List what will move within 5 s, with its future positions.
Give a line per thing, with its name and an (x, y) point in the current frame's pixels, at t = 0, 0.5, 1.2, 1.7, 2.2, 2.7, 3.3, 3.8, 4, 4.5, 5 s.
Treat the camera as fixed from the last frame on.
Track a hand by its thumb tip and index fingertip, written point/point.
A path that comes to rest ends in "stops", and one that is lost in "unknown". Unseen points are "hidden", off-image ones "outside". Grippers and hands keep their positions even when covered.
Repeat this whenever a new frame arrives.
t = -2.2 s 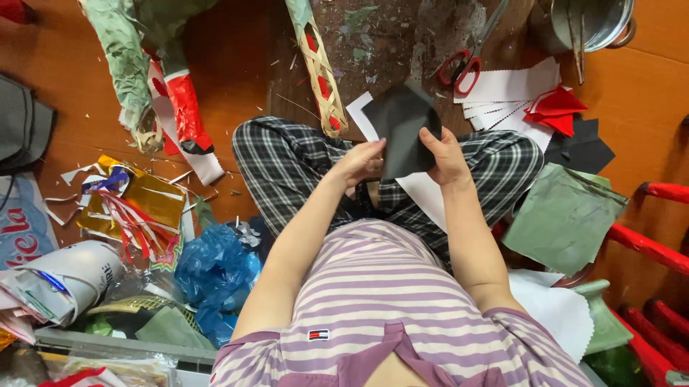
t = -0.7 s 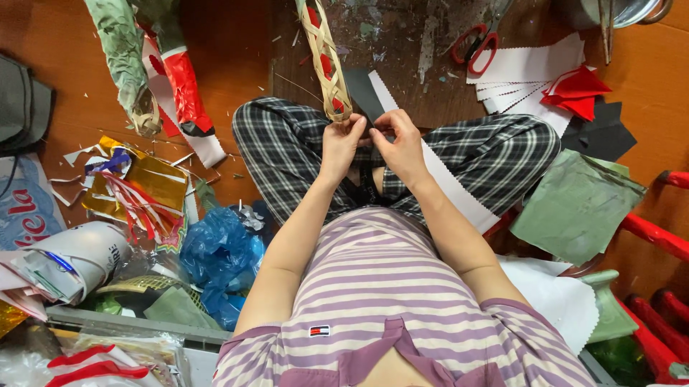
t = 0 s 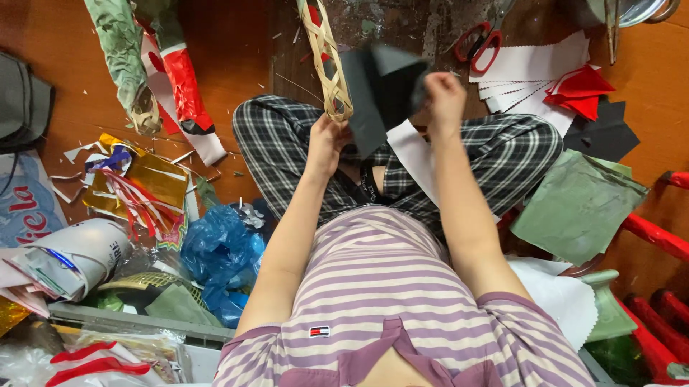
bamboo and green paper horse figure: (127, 32) (127, 32) (127, 32) (127, 32) (127, 32) (127, 32) (98, 30) (92, 16) (91, 9) outside outside
black paper square: (364, 105) (358, 94) (350, 118) (340, 121) (326, 112) (328, 109) (357, 112) (366, 102) (356, 101) (346, 111) (343, 107)
black paper square: (398, 84) (437, 58) stops
red paper strip with white back: (418, 159) (418, 159) (418, 159) (418, 159) (418, 159) (418, 159) (418, 159) (418, 159) (418, 159) (418, 159) (407, 145)
left hand: (347, 120)/(344, 115) (355, 121)/(351, 112) (334, 133)/(326, 121) (317, 125)/(329, 123) (345, 131)/(333, 112) (340, 100)/(327, 96) (357, 83)/(330, 51) (358, 75)/(338, 49) (359, 73)/(344, 51) (325, 62)/(352, 56) (343, 63)/(346, 64)
right hand: (425, 76)/(429, 76) (364, 140)/(372, 94) (378, 124)/(382, 115) (418, 115)/(400, 87) (348, 99)/(353, 98) (341, 93)/(352, 93) (344, 74)/(364, 93) (358, 140)/(355, 132) (361, 92)/(347, 90) (330, 50)/(339, 6) (292, 18)/outside

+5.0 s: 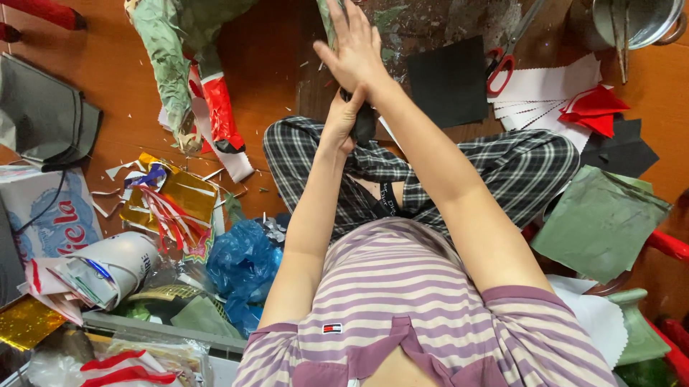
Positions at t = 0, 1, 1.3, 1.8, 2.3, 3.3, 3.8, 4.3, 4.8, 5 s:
bamboo and green paper horse figure: (172, 27) outside outside outside outside outside stops
black paper square: (363, 124) (373, 139) (377, 151) (406, 132) (399, 114) (344, 131) stops
red paper strip with white back: (428, 157) (399, 131) (421, 105) outside (588, 9) (425, 120) (384, 92) (409, 56) stops
left hand: (363, 85)/(365, 86) (368, 92)/(350, 74) (366, 99)/(348, 78) (363, 100)/(355, 84) (367, 91)/(358, 78) (303, 62)/(329, 58) (336, 91)/(337, 95) (331, 90)/(338, 97) (334, 93)/(339, 79) (353, 89)/(337, 74)
right hand: (317, 45)/outside (405, 129)/(409, 114) (430, 99)/(426, 96) outside outside (363, 97)/(341, 85) (421, 89)/(396, 124) (389, 76)/(398, 82) (387, 82)/(393, 87) (387, 82)/(393, 87)

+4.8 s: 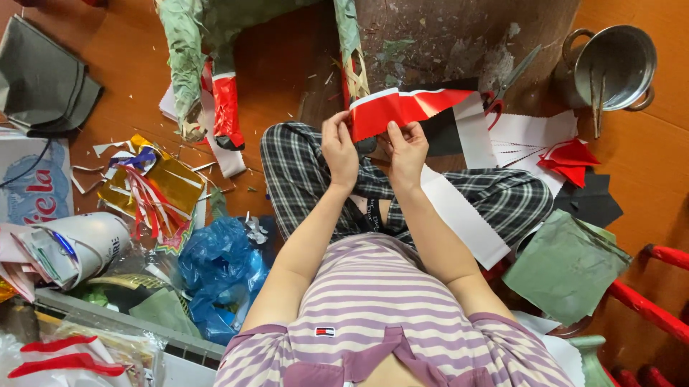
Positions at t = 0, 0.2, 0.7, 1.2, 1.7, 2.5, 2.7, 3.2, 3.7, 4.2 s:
bamboo and green paper horse figure: (253, 9) (253, 9) outside outside outside (263, 13) (260, 12) outside (259, 1) (239, 5)
red paper strip with white back: (415, 105) (413, 104) (411, 100) (359, 116) (323, 94) (393, 98) (393, 101) (390, 104) (365, 128) (356, 131)
left hand: (343, 123)/(350, 112) (362, 122)/(348, 107) (380, 111)/(359, 102) (348, 92)/(355, 94) (294, 73)/(258, 48) (392, 115)/(362, 94) (382, 122)/(362, 106) (383, 126)/(355, 105) (375, 131)/(346, 98) (309, 36)/(262, 6)
right hand: (391, 121)/(396, 126) (391, 121)/(396, 126) (393, 122)/(385, 122) (346, 94)/(352, 92) (341, 103)/(370, 67) (389, 103)/(388, 112) (405, 102)/(405, 105) (399, 118)/(389, 114) (353, 98)/(357, 109) (349, 105)/(369, 72)

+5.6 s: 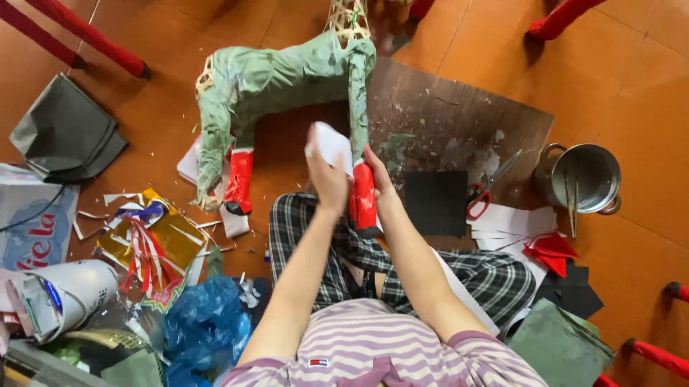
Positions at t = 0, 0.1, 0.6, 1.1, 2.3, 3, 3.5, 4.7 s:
bamboo and green paper horse figure: (291, 70) (289, 69) (290, 70) (285, 75) (295, 69) (287, 64) (289, 62) (298, 82)
red paper strip with white back: (362, 188) (361, 186) (392, 133) (360, 165) (376, 137) (366, 169) (363, 166) (358, 173)
wooden glue brush: (570, 204) (570, 204) (570, 204) (570, 204) (570, 204) (570, 204) (570, 204) (557, 198)
left hand: (340, 152)/(315, 131) (331, 120)/(302, 89) (382, 143)/(354, 111) (369, 166)/(349, 143) (376, 131)/(361, 119) (380, 150)/(347, 111) (351, 114)/(332, 86) (364, 131)/(356, 108)
right hand: (369, 145)/(360, 170) (363, 143)/(354, 159) (383, 143)/(382, 154) (370, 149)/(364, 143) (389, 130)/(392, 141) (347, 108)/(356, 113) (368, 98)/(386, 87) (539, 217)/(546, 221)

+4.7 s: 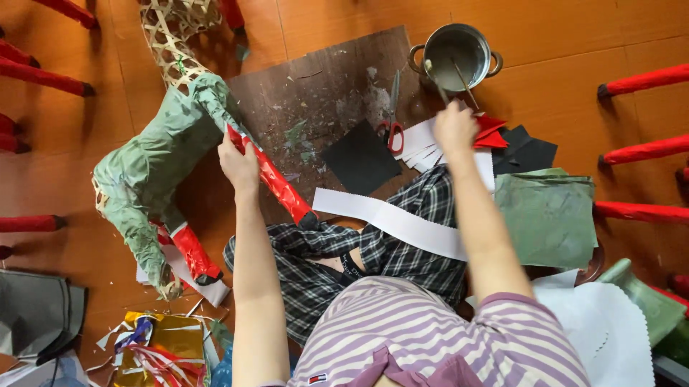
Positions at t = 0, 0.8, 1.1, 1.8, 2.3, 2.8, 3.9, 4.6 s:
bamboo and green paper horse figure: (162, 145) (146, 146) (151, 143) (146, 143) (144, 145) (137, 145) (158, 137) (165, 142)
red paper strip with white back: (274, 181) (269, 177) (277, 173) (281, 177) (274, 174) (264, 170) (288, 179) (278, 163)
wooden glue brush: (439, 88) (426, 90) (343, 87) (259, 147) (435, 39) (475, 84) stops
left hand: (253, 144)/(230, 130) (224, 139)/(217, 126) (222, 142)/(216, 131) (214, 148)/(213, 134) (201, 149)/(224, 125) (202, 140)/(227, 121) (261, 120)/(257, 116) (150, 267)/(156, 263)
right hand: (444, 112)/(451, 111) (431, 117)/(413, 122) (376, 112)/(366, 113) (296, 152)/(276, 149) (450, 81)/(444, 62) (330, 111)/(333, 108) (262, 124)/(259, 136) (305, 186)/(299, 180)

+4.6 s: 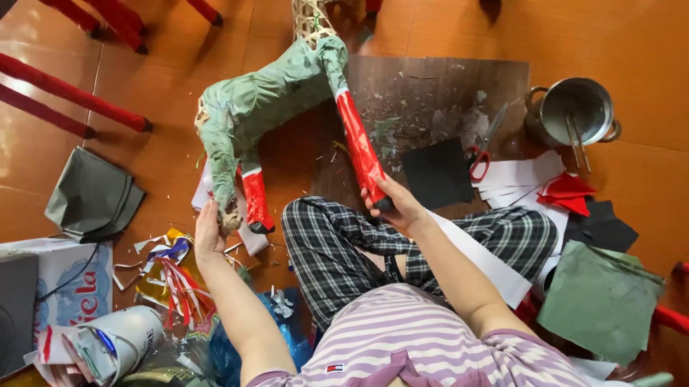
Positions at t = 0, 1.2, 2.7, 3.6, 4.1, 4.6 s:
bamboo and green paper horse figure: (271, 91) (240, 125) (314, 16) (337, 47) (339, 68) (321, 111)
black paper square: (383, 204) (403, 193) (452, 101) (496, 117) (510, 122) (502, 128)
red paper strip with white back: (360, 145) (366, 159) (419, 62) (465, 89) (460, 93) (465, 109)
left hand: (212, 196)/(216, 195) (203, 233)/(196, 227) (278, 107)/(276, 104) (333, 160)/(319, 154) (354, 179)/(345, 169) (351, 203)/(349, 192)
right hand: (378, 175)/(371, 168) (392, 157)/(382, 177) (456, 62)/(438, 80) (498, 76)/(480, 93) (514, 89)/(504, 100) (522, 164)/(523, 164)

